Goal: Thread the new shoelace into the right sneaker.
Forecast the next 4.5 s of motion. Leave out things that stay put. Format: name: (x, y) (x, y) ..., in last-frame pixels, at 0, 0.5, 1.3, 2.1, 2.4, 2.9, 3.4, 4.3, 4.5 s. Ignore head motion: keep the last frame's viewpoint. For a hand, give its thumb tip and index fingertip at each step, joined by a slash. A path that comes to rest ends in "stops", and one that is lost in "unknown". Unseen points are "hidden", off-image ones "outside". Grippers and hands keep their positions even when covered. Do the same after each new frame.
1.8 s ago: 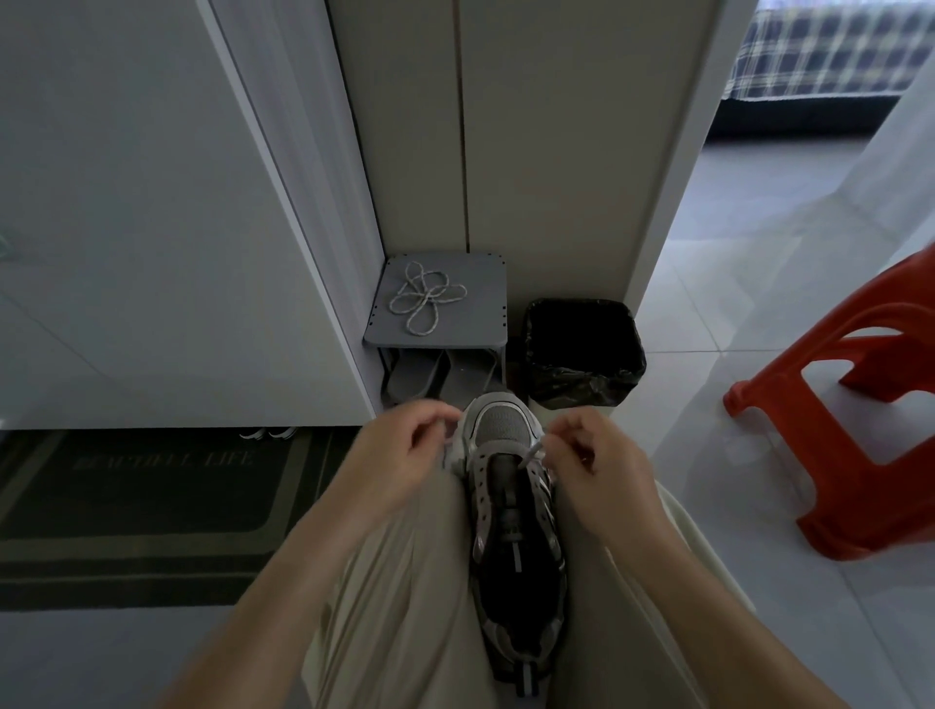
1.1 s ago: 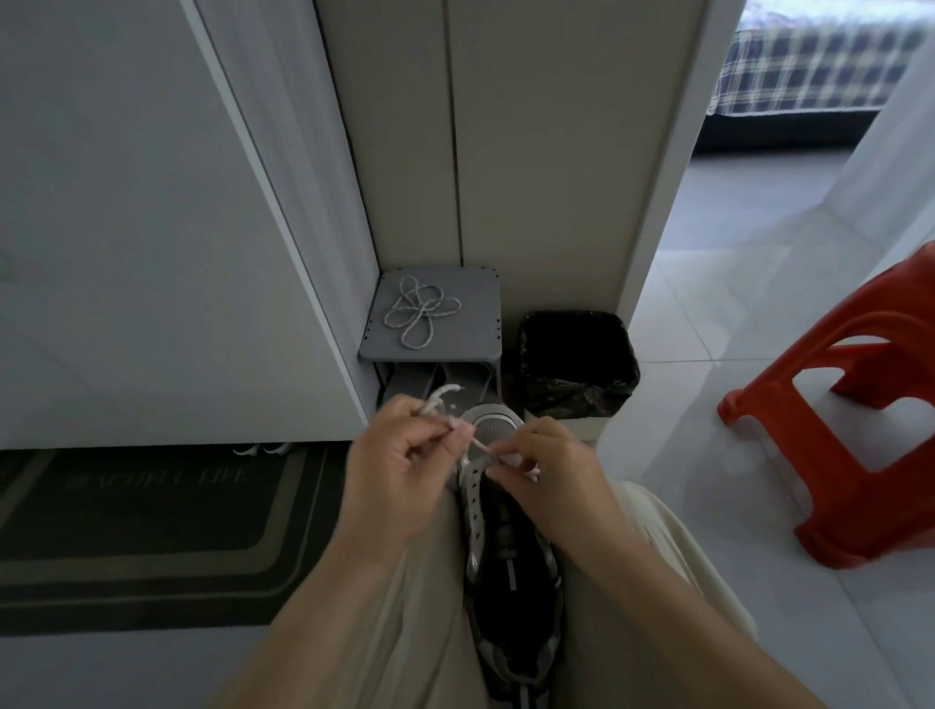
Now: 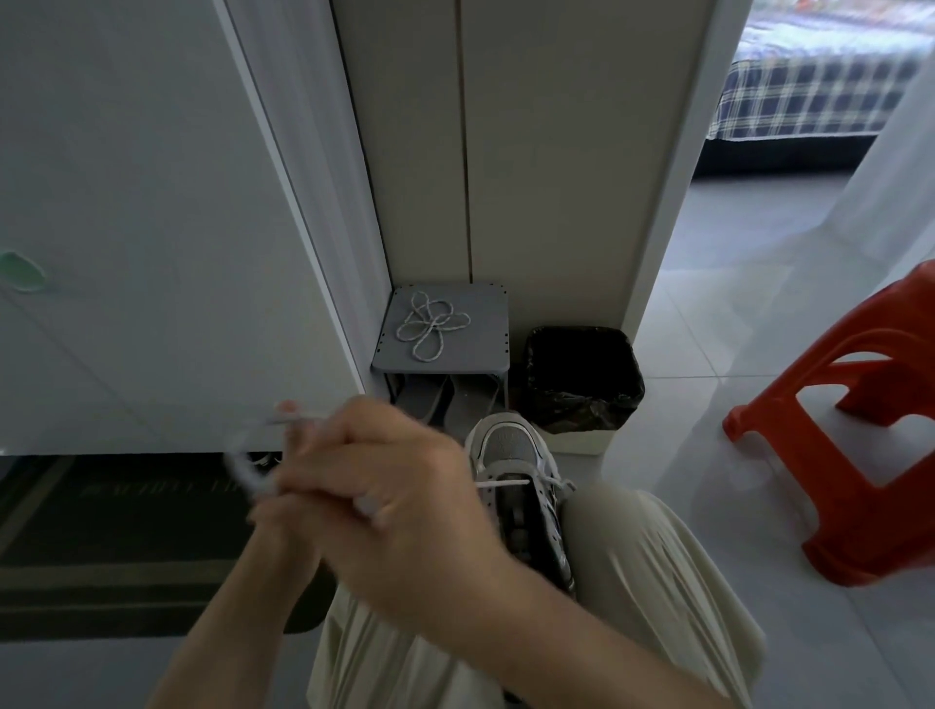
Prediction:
white speckled shoelace: (270, 468) (346, 481) (349, 498) (348, 482) (362, 448) (365, 488) (388, 455) (411, 445) (424, 449)
right hand: (272, 487)/(264, 474) (356, 501)/(357, 505) (557, 484)/(552, 473) (554, 410)/(532, 408) (555, 321)/(543, 309) (526, 442)/(529, 446) (402, 450)/(386, 421) (413, 458)/(411, 448) (481, 402)/(484, 400)

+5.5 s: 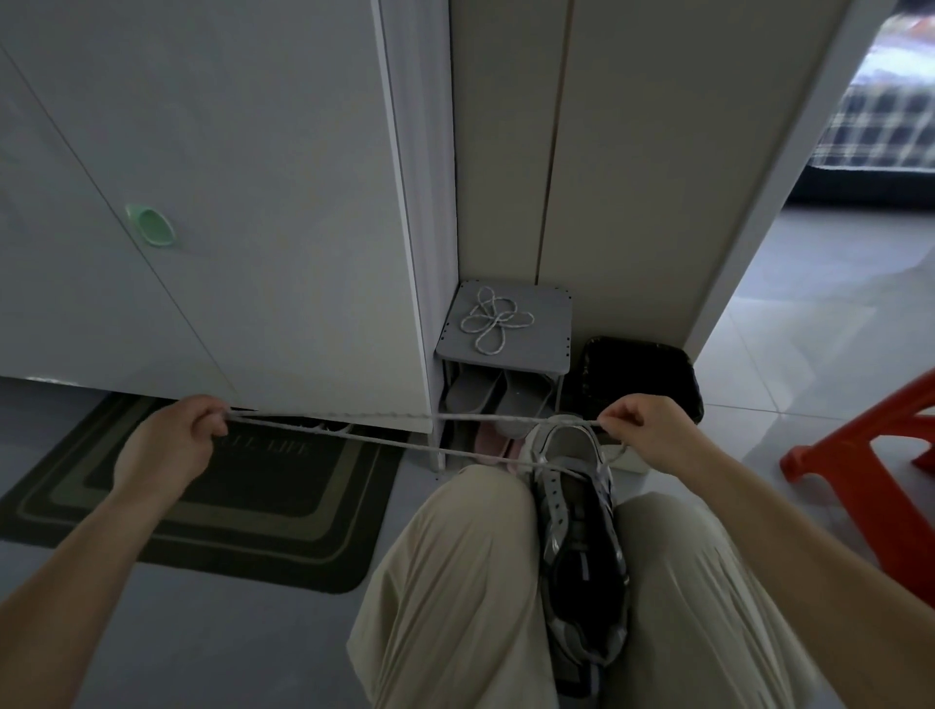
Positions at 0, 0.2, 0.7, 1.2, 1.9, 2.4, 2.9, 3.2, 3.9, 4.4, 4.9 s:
white speckled shoelace: (416, 431) (401, 440) (362, 443) (436, 445) (467, 427) (535, 403) (511, 364) (516, 369) (511, 455) (538, 444) (546, 438)
left hand: (213, 409)/(228, 415) (179, 412)/(195, 416) (170, 420)/(185, 423) (331, 403)/(345, 405) (388, 420)/(383, 409) (518, 383)/(517, 400) (408, 414)/(414, 423) (375, 456)/(372, 467) (490, 412)/(494, 412) (537, 401)/(537, 410) (538, 408)/(540, 414)
right hand: (599, 421)/(598, 425) (584, 449)/(583, 443) (536, 477)/(541, 472) (552, 426)/(562, 444) (557, 374)/(543, 347) (579, 366)/(547, 374) (593, 330)/(589, 315) (621, 321)/(608, 305) (553, 452)/(555, 462) (546, 454)/(548, 455) (536, 481)/(550, 473)

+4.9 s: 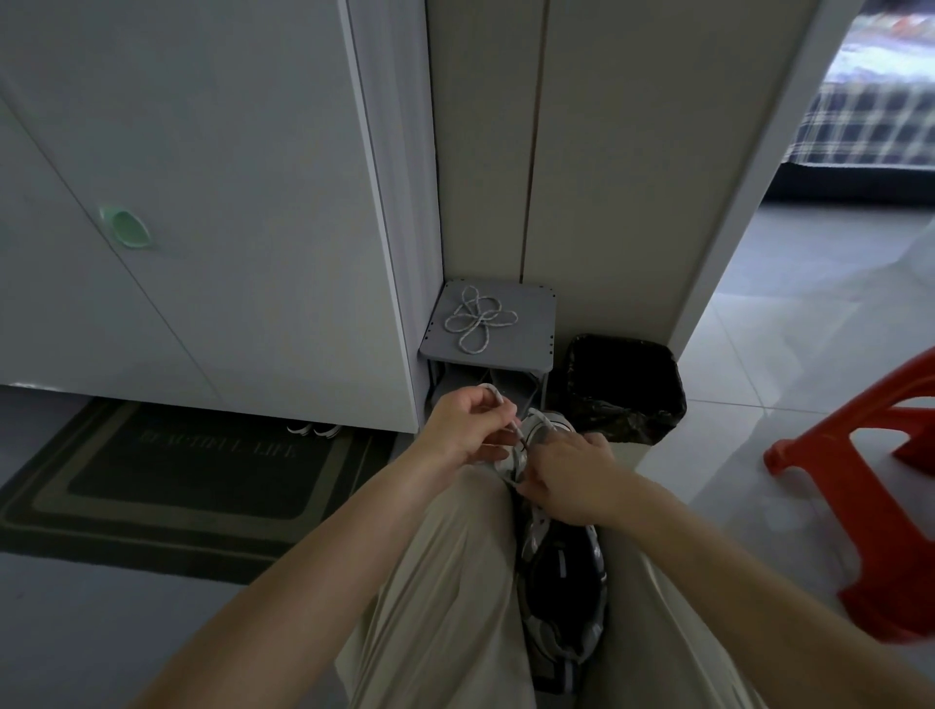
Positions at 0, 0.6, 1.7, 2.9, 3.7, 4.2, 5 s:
white speckled shoelace: (523, 436) (565, 483) (588, 507) (569, 533) (559, 539) (565, 513) (563, 518)
left hand: (514, 406)/(516, 411) (516, 403)/(517, 409) (506, 434)/(509, 426) (528, 458)/(520, 453) (543, 458)/(514, 465) (528, 462)/(527, 450) (561, 406)/(563, 405)
right hand: (513, 478)/(528, 470) (640, 501)/(638, 504) (586, 543)/(582, 537) (538, 469)/(536, 458) (543, 465)/(533, 471) (574, 498)/(583, 507) (540, 457)/(542, 454)

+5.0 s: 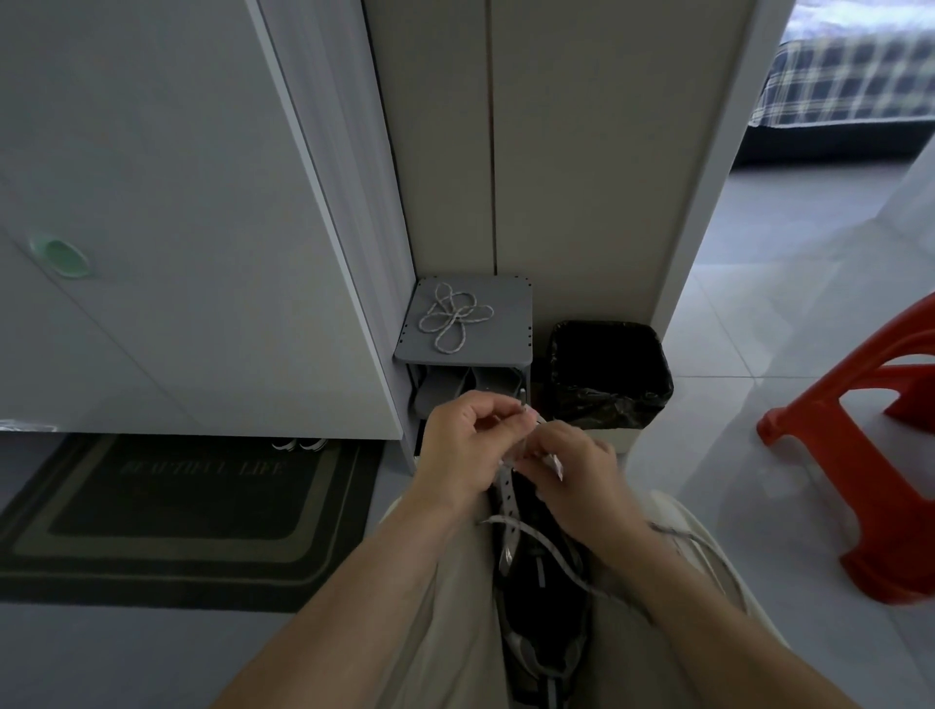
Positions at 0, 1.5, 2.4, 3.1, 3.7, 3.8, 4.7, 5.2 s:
white speckled shoelace: (541, 526) (516, 453) (523, 504) (554, 501) (618, 505) (617, 504) (599, 526) (544, 559)
grey and black sneaker: (538, 567) (538, 567) (538, 567) (538, 567) (540, 564) (538, 563) (539, 597) (539, 597)
left hand: (530, 408)/(530, 407) (482, 407)/(479, 417) (485, 428)/(482, 429) (504, 449)/(500, 440) (519, 463)/(533, 458) (517, 463)/(528, 461) (600, 458)/(588, 471) (477, 570)/(481, 575)
right hand: (516, 461)/(515, 460) (516, 462)/(521, 464) (513, 458)/(520, 459) (564, 472)/(578, 484) (675, 475)/(689, 487) (682, 470)/(692, 479) (598, 443)/(586, 408) (553, 505)/(552, 509)

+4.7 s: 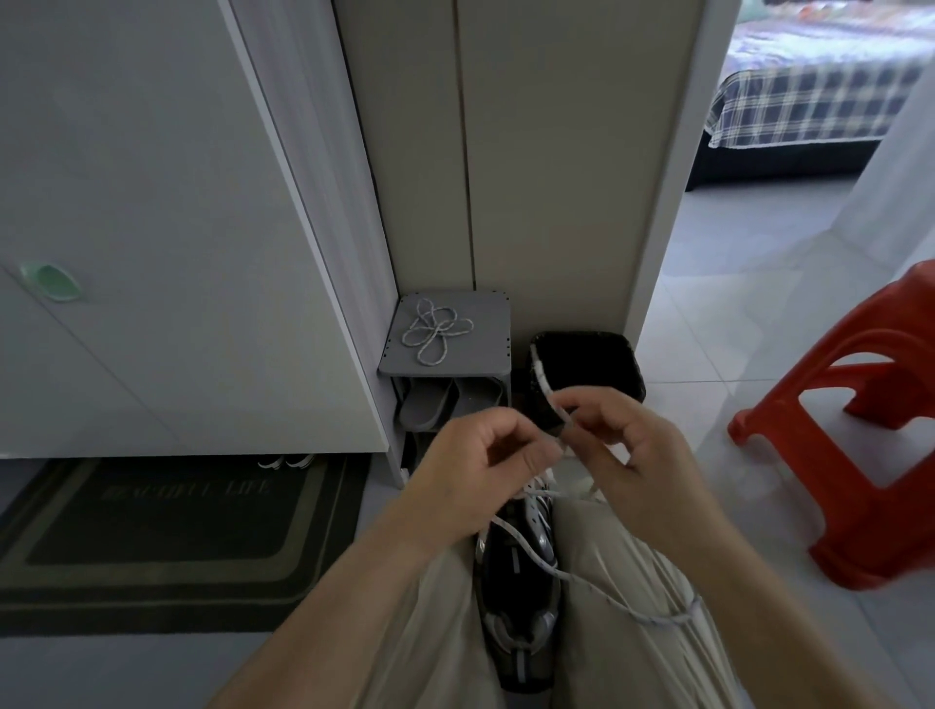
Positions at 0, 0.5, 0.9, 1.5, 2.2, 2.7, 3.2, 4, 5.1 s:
white speckled shoelace: (562, 504) (519, 543) (510, 565) (485, 536) (477, 523) (562, 514) (504, 541) (597, 435) (530, 515)
left hand: (562, 444)/(551, 456) (457, 555)/(461, 560) (489, 489)/(493, 507) (464, 501)/(459, 502) (492, 410)/(489, 436) (563, 433)/(554, 457) (431, 504)/(429, 510) (569, 429)/(561, 411) (516, 516)/(506, 551)
right hand: (561, 433)/(548, 400) (526, 495)/(525, 498) (489, 529)/(491, 524) (499, 522)/(493, 512) (574, 499)/(570, 510) (472, 575)/(463, 574) (582, 486)/(589, 497) (618, 441)/(611, 429) (558, 473)/(539, 469)

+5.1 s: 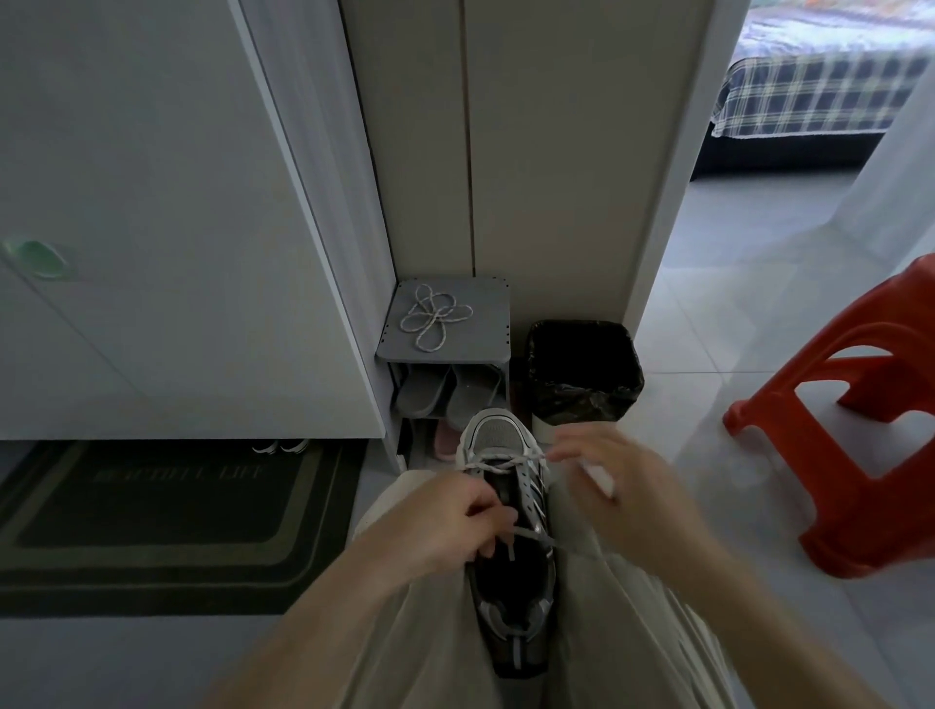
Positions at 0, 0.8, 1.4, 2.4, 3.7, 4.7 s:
white speckled shoelace: (533, 504) (534, 455) (527, 457) (487, 462) stops
left hand: (519, 505)/(508, 540) (519, 466)/(523, 450) (532, 461)/(528, 448) (406, 480)/(408, 484) (428, 455)/(431, 444) (387, 479)/(389, 479)
right hand: (562, 463)/(543, 458) (554, 457)/(541, 455) (532, 455)/(526, 457) (536, 454)/(540, 464) (549, 460)/(543, 461) (537, 478)/(540, 475)

